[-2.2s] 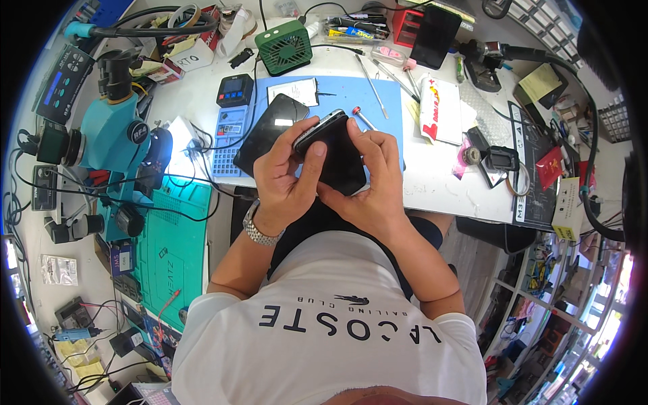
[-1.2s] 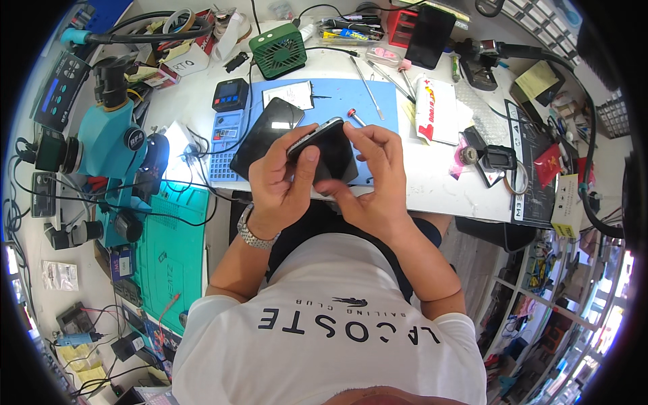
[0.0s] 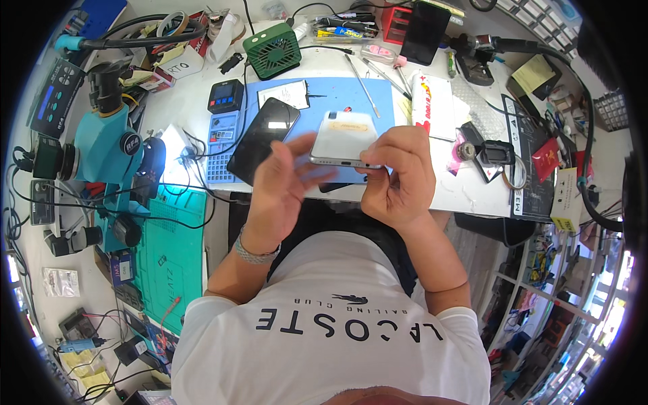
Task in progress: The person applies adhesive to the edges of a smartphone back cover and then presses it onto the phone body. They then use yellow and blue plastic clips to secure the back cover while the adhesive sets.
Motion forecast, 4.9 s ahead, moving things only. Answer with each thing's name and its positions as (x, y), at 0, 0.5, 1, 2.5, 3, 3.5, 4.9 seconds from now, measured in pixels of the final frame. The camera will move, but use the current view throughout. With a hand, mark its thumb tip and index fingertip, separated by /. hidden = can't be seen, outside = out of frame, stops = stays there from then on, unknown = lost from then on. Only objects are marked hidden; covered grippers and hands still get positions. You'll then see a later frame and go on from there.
smartphone with white back cover: (345, 141) (327, 137) (356, 164) (354, 158) (342, 179) (330, 187) (322, 134)
left hand: (281, 145)/(319, 132) (321, 154)/(328, 139) (344, 188)/(348, 165) (318, 182)/(310, 167) (320, 182)/(315, 169) (334, 192)/(320, 175) (320, 154)/(329, 133)
right hand: (370, 160)/(369, 153) (360, 178)/(359, 161) (372, 133)/(376, 113) (389, 150)/(396, 131) (374, 180)/(374, 169) (350, 185)/(358, 167) (368, 176)/(356, 170)

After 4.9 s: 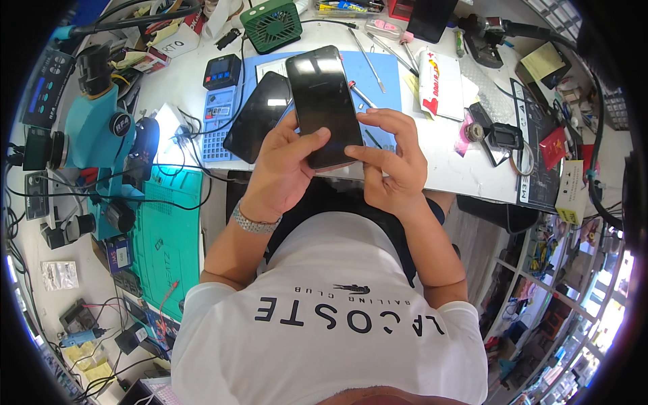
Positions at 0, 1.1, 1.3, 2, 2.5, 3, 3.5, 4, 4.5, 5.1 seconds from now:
smartphone with white back cover: (324, 107) (362, 144) (362, 143) (361, 146) (354, 144) (364, 149) (384, 161) (472, 210) (514, 269) (525, 285)
left hand: (322, 129)/(331, 107) (349, 160)/(353, 142) (349, 160)/(350, 141) (355, 167)/(356, 131) (347, 156)/(351, 133) (351, 167)/(354, 145) (373, 182)/(372, 156) (438, 225)/(467, 180) (491, 281)/(514, 254) (517, 304)/(529, 274)
right hand: (372, 153)/(360, 146) (375, 137)/(382, 98) (373, 137)/(379, 95) (371, 135)/(380, 91) (373, 138)/(379, 87) (376, 151)/(376, 136) (400, 160)/(401, 142) (487, 207)/(501, 179) (529, 259)/(540, 240) (520, 261)/(522, 261)

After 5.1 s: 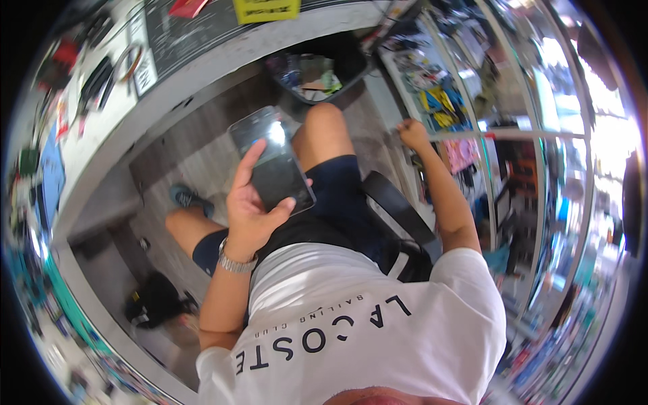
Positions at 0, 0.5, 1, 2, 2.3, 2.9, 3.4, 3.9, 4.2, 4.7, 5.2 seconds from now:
smartphone with white back cover: (271, 162) (347, 156) (380, 151) (333, 156) (343, 156) (348, 151) (371, 140) (408, 159) (405, 158) (390, 170) (376, 143)
yellow plastic clip: hidden hidden (428, 95) (380, 132) (365, 151) (362, 163) (396, 160) (417, 194) (406, 193) (380, 197) (370, 165)
left hand: (293, 201)/(266, 140) (368, 189)/(345, 140) (390, 184)/(381, 138) (365, 181)/(316, 135) (370, 182)/(336, 134) (378, 186)/(328, 129) (390, 178)/(368, 135) (403, 195)/(391, 167) (394, 193)/(385, 169) (369, 182)/(365, 168) (360, 148)/(352, 140)
right hand: (397, 126)/(405, 123) (415, 107)/(425, 105) (425, 96)/(432, 101) (389, 136)/(378, 118) (371, 149)/(362, 139) (374, 162)/(367, 147) (567, 87)/(569, 57) unknown

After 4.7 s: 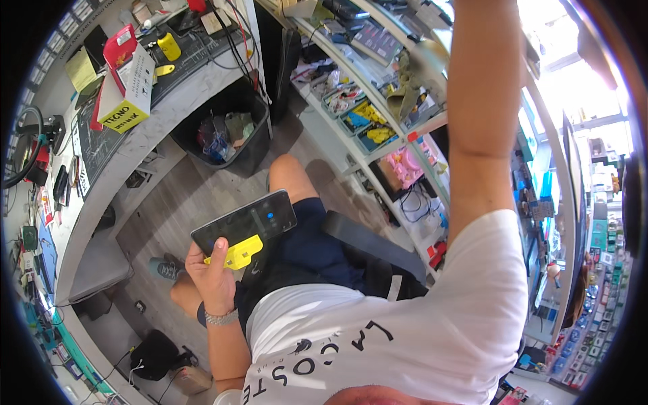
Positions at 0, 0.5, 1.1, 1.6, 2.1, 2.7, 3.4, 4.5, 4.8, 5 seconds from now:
smartphone with white back cover: (245, 225) (239, 199) (219, 201) (223, 217) (212, 231) (213, 239) (216, 239) (193, 212) (204, 221) (208, 225)
yellow plastic clip: (239, 253) (236, 222) (214, 221) (210, 243) (205, 254) (203, 272) (216, 261) (169, 231) (177, 235) (182, 238)
blue plastic clip: hidden hidden (342, 101) (244, 196) (263, 153) (266, 214) (264, 224) (282, 196) (248, 189) (235, 191)
left hand: (220, 242)/(217, 230) (221, 210)/(218, 203) (217, 209)/(208, 206) (226, 225)/(220, 219) (210, 240)/(200, 239) (198, 263)/(176, 255) (203, 259)/(189, 252) (172, 215)/(164, 211) (190, 220)/(181, 213) (201, 226)/(189, 220)
right hand: outside (370, 124)/(373, 116) (343, 106)/(347, 99) (255, 186)/(247, 180) (280, 135)/(263, 135) (254, 191)/(244, 183) (253, 201)/(242, 196) (269, 168)/(258, 177) (252, 191)/(238, 161) (243, 197)/(228, 170)

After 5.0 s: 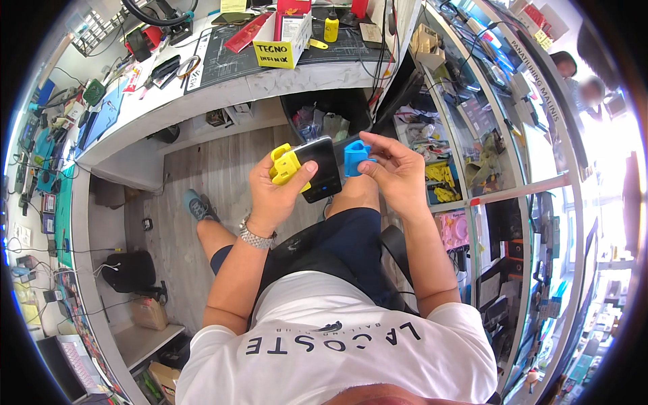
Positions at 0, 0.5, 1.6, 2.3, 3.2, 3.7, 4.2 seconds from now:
smartphone with white back cover: (317, 170) (317, 172) (326, 170) (318, 165) (314, 172) (321, 189) (314, 203)
yellow plastic clip: (287, 166) (289, 176) (301, 166) (306, 144) (336, 183) (327, 206) (320, 222)
blue plastic clip: (356, 158) (341, 165) (353, 165) (337, 159) (306, 192) (298, 212) (289, 236)
yellow plastic clip: hidden hidden hidden hidden (426, 155) (337, 165) (328, 170)
left hand: (312, 166)/(302, 157) (318, 181)/(310, 167) (330, 194)/(314, 153) (326, 191)/(316, 170) (308, 166)/(301, 155) (330, 184)/(295, 137) (323, 187)/(276, 128)
right hand: (359, 166)/(361, 140) (350, 171)/(351, 155) (340, 183)/(348, 164) (437, 183)/(439, 192) (430, 162)/(433, 154) (357, 163)/(346, 149) (341, 172)/(332, 153)

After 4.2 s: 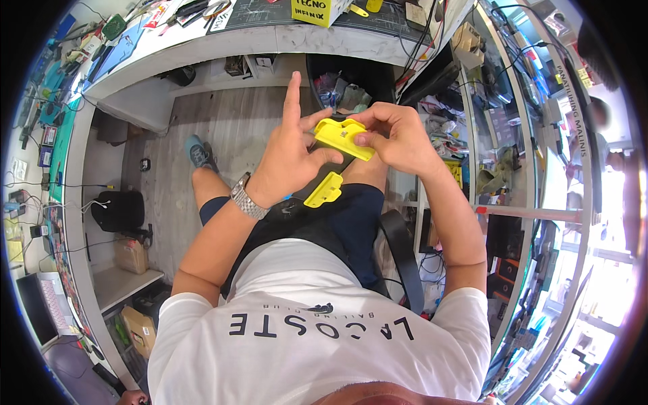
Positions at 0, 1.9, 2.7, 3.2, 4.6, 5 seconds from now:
red and white glue tube: (156, 16) (156, 16) (156, 16) (156, 16) (137, 22) (129, 17)
black plastic holder: (192, 10) (192, 10) (192, 10) (187, 8) (217, 6) (217, 6)
left hand: (334, 153)/(298, 80) (171, 67)/(182, 75) (159, 57)/(179, 55) (166, 60)/(185, 64) (140, 27)/(135, 27) (148, 23)/(140, 19)

